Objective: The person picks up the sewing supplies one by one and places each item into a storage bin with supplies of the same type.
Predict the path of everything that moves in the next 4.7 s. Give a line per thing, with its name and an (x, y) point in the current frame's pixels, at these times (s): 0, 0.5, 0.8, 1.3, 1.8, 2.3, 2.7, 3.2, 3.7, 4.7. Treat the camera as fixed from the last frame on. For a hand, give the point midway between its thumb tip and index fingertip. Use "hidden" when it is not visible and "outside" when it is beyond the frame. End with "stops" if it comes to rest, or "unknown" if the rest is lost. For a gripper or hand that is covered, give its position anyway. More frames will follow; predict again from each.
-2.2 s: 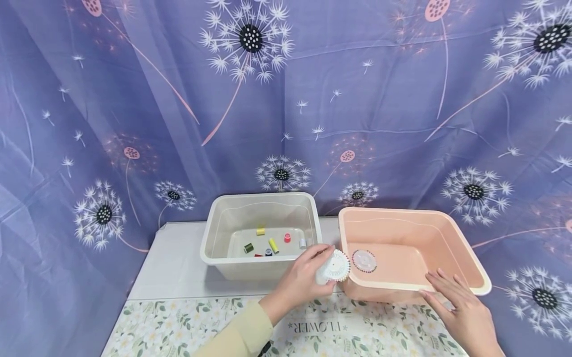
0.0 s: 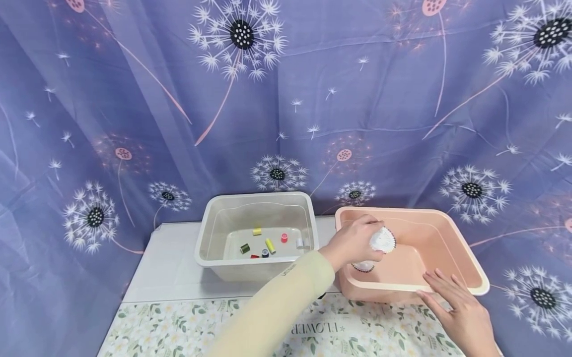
white round pin wheel: (382, 241) (388, 244) (390, 247) (394, 250) (377, 274) stops
left hand: (386, 237) (393, 243) (395, 247) (396, 254) (399, 250) (395, 244) (386, 243) (371, 245) (351, 253) unknown

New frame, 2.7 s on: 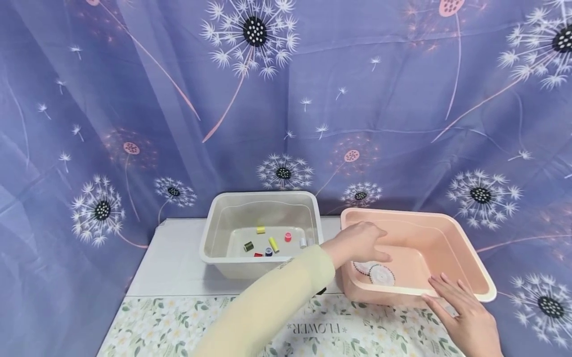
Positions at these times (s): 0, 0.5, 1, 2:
left hand: (393, 245) (378, 248) (357, 255) unknown

